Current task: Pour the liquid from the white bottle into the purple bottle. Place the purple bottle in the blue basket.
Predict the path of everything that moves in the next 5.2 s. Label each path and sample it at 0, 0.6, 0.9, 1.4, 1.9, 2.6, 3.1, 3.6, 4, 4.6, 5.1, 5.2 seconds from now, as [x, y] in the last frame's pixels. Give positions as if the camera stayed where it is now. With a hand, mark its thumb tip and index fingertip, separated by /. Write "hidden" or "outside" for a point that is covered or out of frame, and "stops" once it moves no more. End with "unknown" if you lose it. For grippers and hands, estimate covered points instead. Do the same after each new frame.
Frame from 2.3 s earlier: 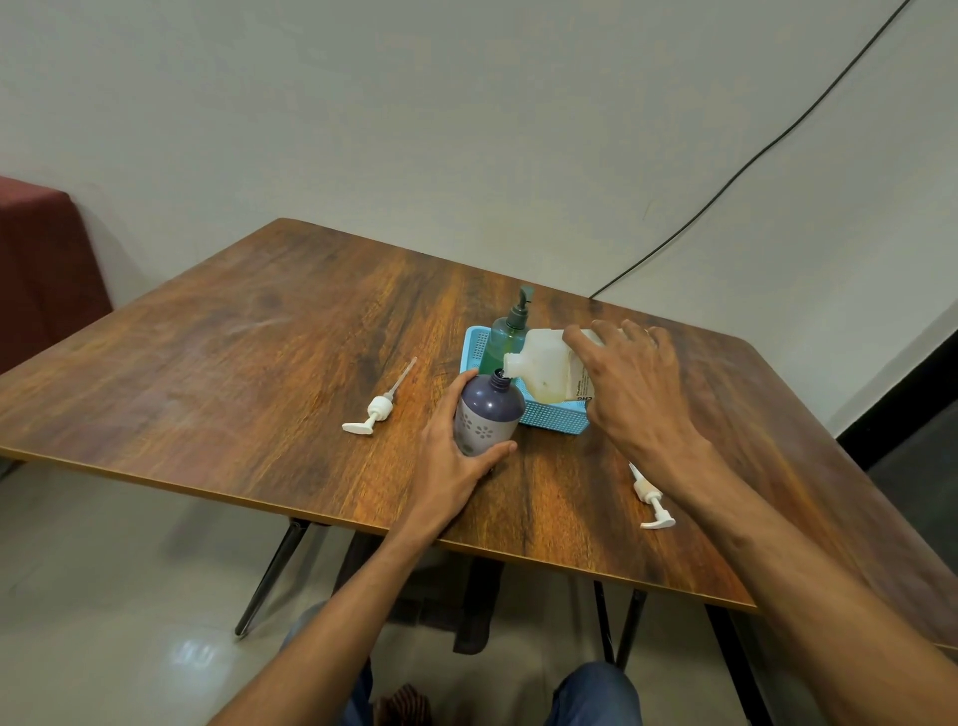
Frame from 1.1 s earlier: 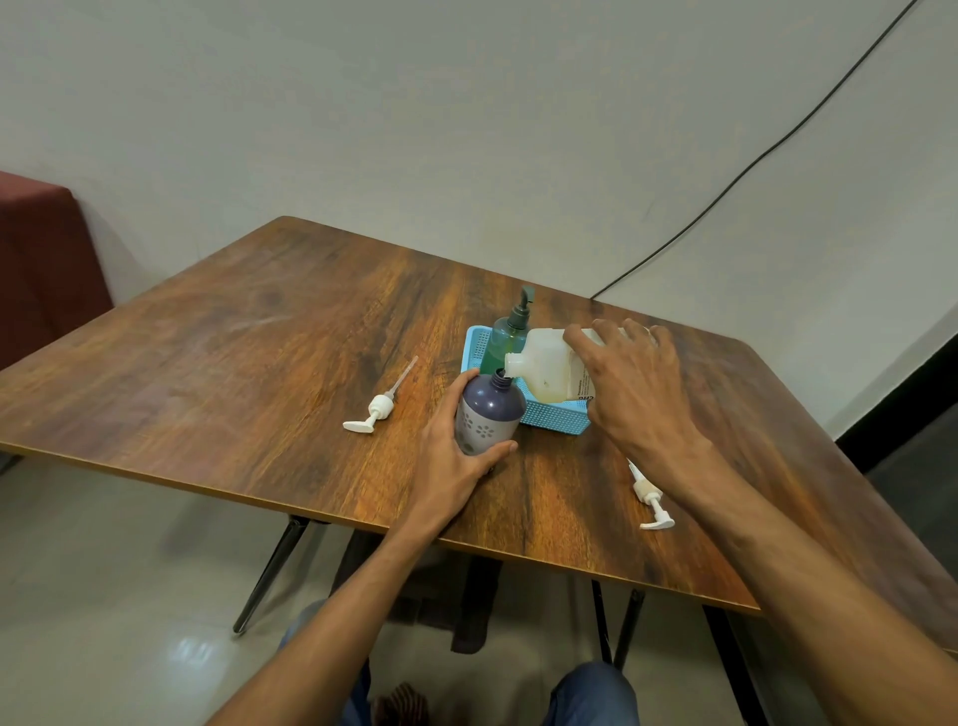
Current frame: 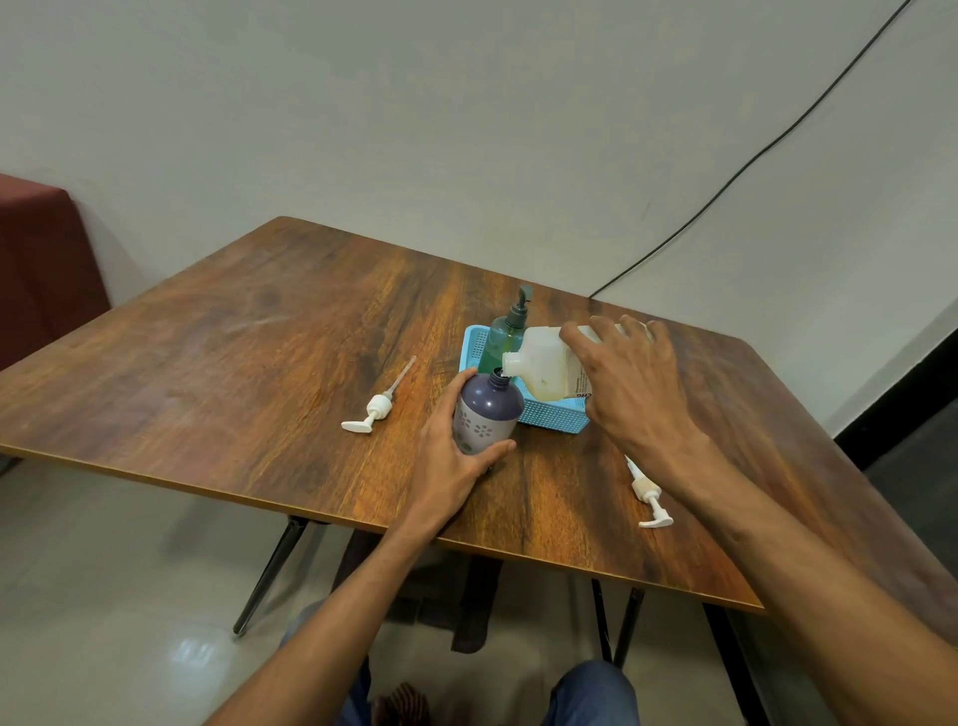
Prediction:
right hand: [581, 404]/[569, 330] [584, 406]/[569, 332] [584, 400]/[570, 330] [583, 399]/[570, 329] [588, 400]/[571, 330] [587, 394]/[568, 325] [593, 392]/[569, 324] [594, 384]/[566, 319] [599, 380]/[566, 316] stops

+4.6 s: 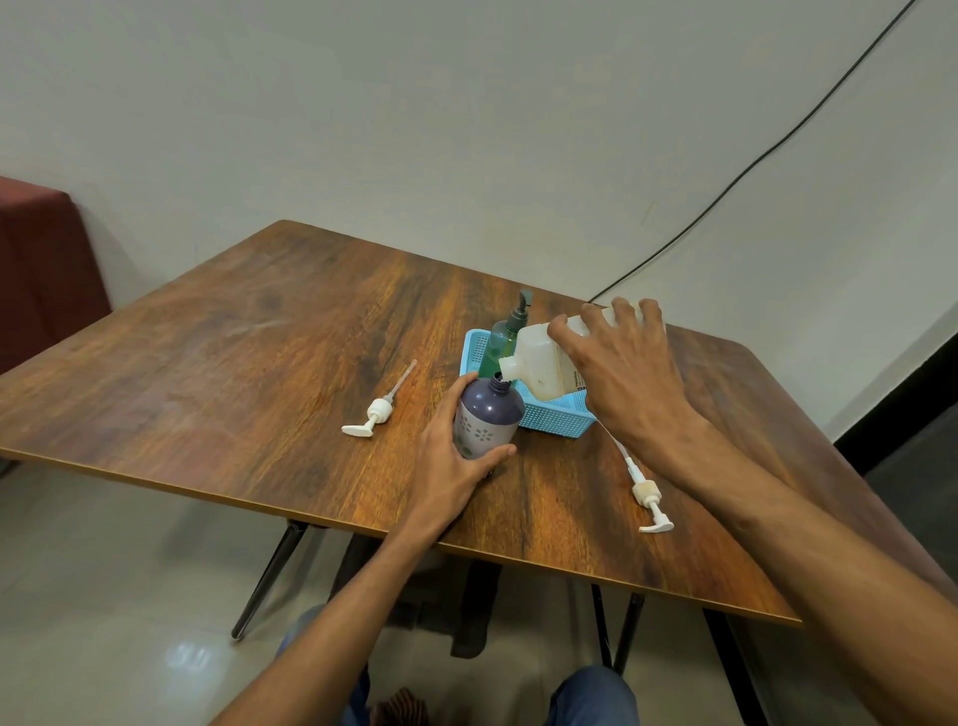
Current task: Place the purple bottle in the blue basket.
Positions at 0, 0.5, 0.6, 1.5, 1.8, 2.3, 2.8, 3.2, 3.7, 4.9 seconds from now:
white translucent bottle: [558, 356] [557, 355] [557, 355] [555, 353] [557, 351] [555, 350] [556, 351] [556, 350] [561, 368] [590, 442]
right hand: [606, 380]/[569, 322] [604, 385]/[568, 322] [606, 387]/[568, 322] [606, 385]/[565, 319] [601, 382]/[566, 318] [599, 373]/[566, 315] [595, 369]/[562, 313] [594, 373]/[564, 314] [588, 405]/[569, 334] [550, 456]/[612, 415]

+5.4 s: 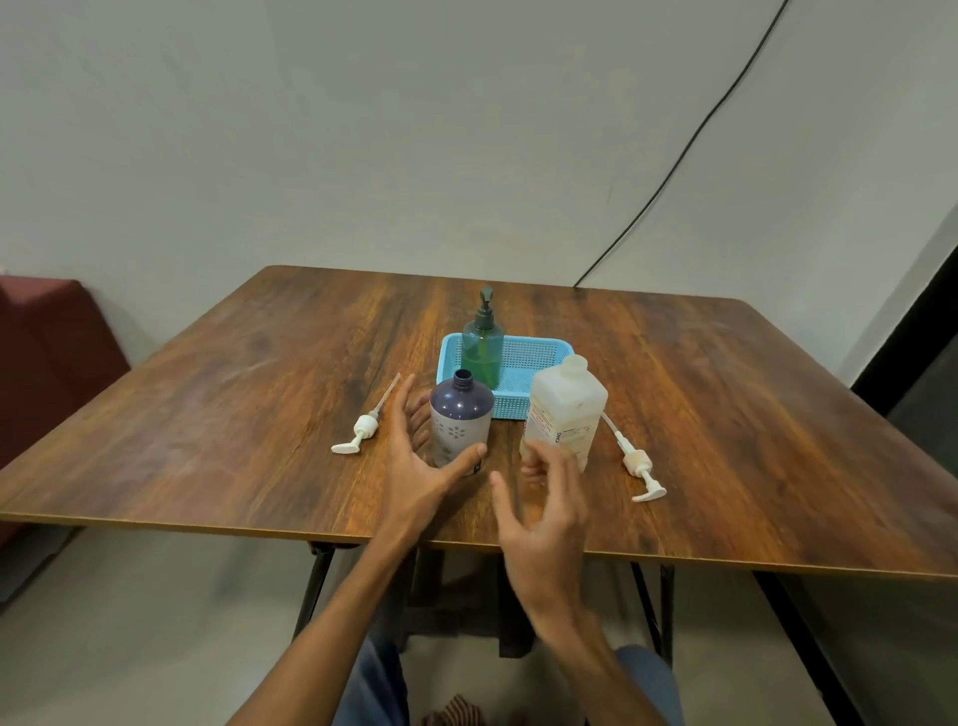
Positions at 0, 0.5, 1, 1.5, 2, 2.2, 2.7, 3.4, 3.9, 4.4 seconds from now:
small white pump: [365, 425] [365, 425] [367, 426] [356, 399] [353, 316] [365, 312] [394, 318] [460, 369] [462, 376] [464, 376]
left hand: [487, 449]/[417, 376] [372, 455]/[347, 410] [386, 439]/[369, 417] [368, 403]/[364, 389] [370, 313]/[361, 308] [377, 310]/[369, 312] [416, 322]/[389, 330] [477, 377]/[454, 380] [475, 393]/[466, 366] [453, 382]/[454, 359]
right hand: [497, 476]/[526, 446] [423, 454]/[491, 403] [426, 448]/[481, 402] stops

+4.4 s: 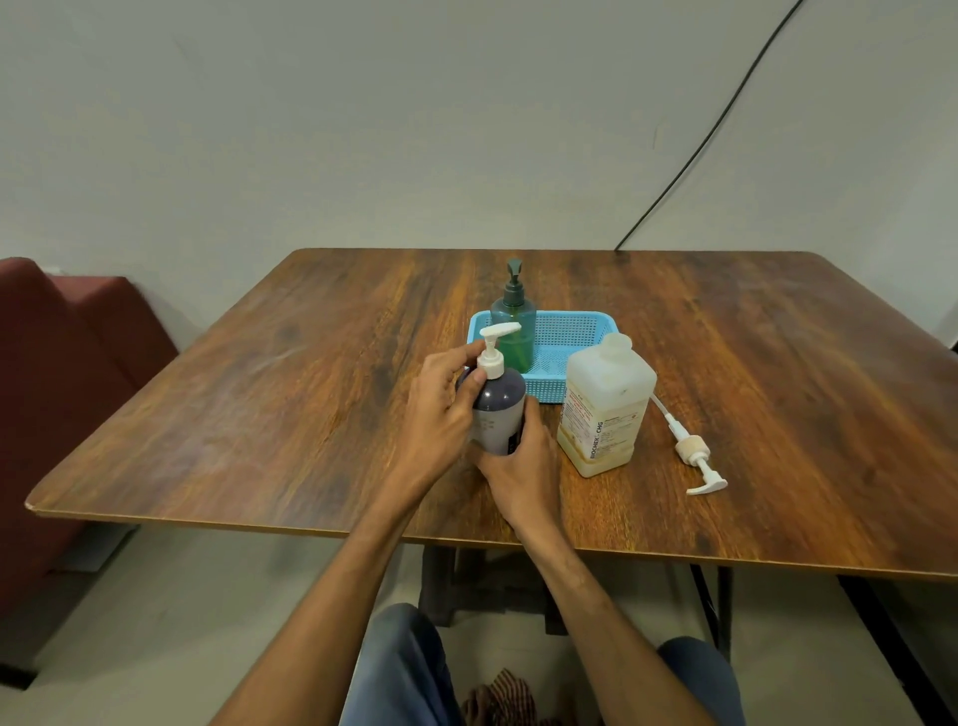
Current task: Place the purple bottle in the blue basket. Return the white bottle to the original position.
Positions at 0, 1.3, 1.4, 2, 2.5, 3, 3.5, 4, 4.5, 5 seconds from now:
purple bottle: [495, 409] [496, 408] [495, 409] [495, 409] [493, 410] [490, 408] [545, 295] [588, 319] [585, 335] [583, 334]
small white pump: [491, 361] [490, 358] [489, 358] [488, 358] [489, 359] [493, 353] [551, 228] [593, 268] [591, 290] [589, 290]
left hand: [479, 368]/[479, 342] [501, 363]/[486, 347] [495, 360]/[487, 347] [497, 360]/[495, 347] [499, 373]/[489, 353] [513, 417]/[478, 355] [573, 293]/[524, 246] [607, 326]/[573, 282] [597, 347]/[569, 304] [586, 343]/[565, 306]
right hand: [455, 438]/[508, 388] [463, 442]/[510, 392] [462, 441]/[510, 392] [462, 441]/[508, 391] [459, 443]/[505, 391] [471, 465]/[506, 412] [472, 459]/[513, 404] [475, 456]/[513, 404] [475, 453]/[511, 404] [477, 450]/[505, 405]

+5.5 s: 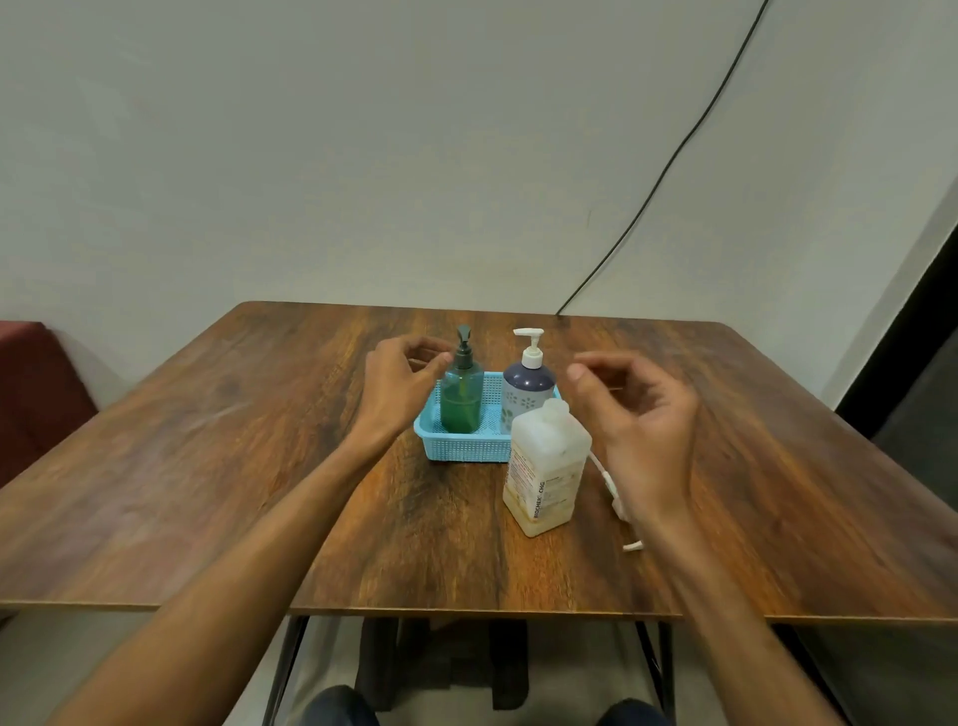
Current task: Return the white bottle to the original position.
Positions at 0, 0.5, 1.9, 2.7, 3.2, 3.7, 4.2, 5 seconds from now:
purple bottle: [527, 395] [527, 395] [520, 337] stops
small white pump: [531, 355] [531, 355] [524, 302] stops
white pump with beige collar: [620, 506] [620, 506] [620, 506] [620, 506] [626, 501] [645, 469] [670, 355] [658, 312]
blue plastic basket: [488, 421] [492, 418] [494, 355] stops
green pump bottle: [461, 395] [461, 395] [469, 329] stops
left hand: [447, 355]/[446, 349] [436, 404]/[415, 388] [437, 343]/[435, 341] [467, 409]/[461, 366] [579, 509]/[524, 415] [569, 490]/[520, 431] stops
right hand: [575, 373]/[574, 363] [556, 417]/[575, 403] [547, 353]/[547, 352] [586, 392]/[589, 376] [598, 498]/[619, 469] [628, 475]/[648, 464] [663, 365]/[665, 344] [642, 333]/[640, 295]

